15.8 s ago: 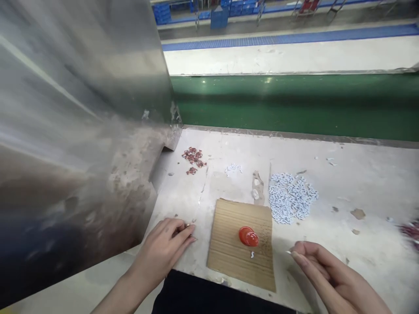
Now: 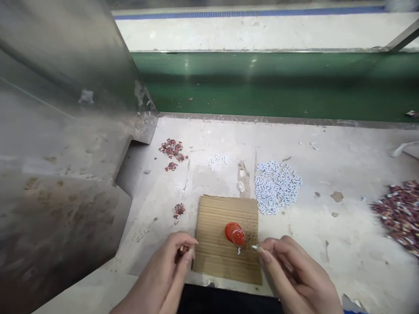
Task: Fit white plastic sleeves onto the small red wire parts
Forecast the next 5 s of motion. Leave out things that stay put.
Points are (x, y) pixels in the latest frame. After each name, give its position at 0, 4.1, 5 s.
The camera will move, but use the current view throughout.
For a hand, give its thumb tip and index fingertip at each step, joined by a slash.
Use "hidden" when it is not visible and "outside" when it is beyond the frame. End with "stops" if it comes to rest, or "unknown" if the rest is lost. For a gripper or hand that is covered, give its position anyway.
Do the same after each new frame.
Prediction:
small white plastic sleeve: (255, 248) (259, 287) hidden
small bunch of red wire parts: (179, 210) (179, 210) (168, 211)
left hand: (187, 253)/(193, 248) (215, 274)/(210, 235) (177, 218)/(188, 210)
right hand: (260, 251)/(258, 251) (268, 235)/(268, 252) (299, 212)/(289, 212)

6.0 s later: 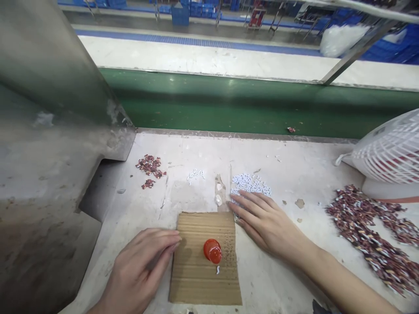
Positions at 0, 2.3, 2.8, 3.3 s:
left hand: (167, 246)/(178, 244) outside outside (183, 296)/(191, 259)

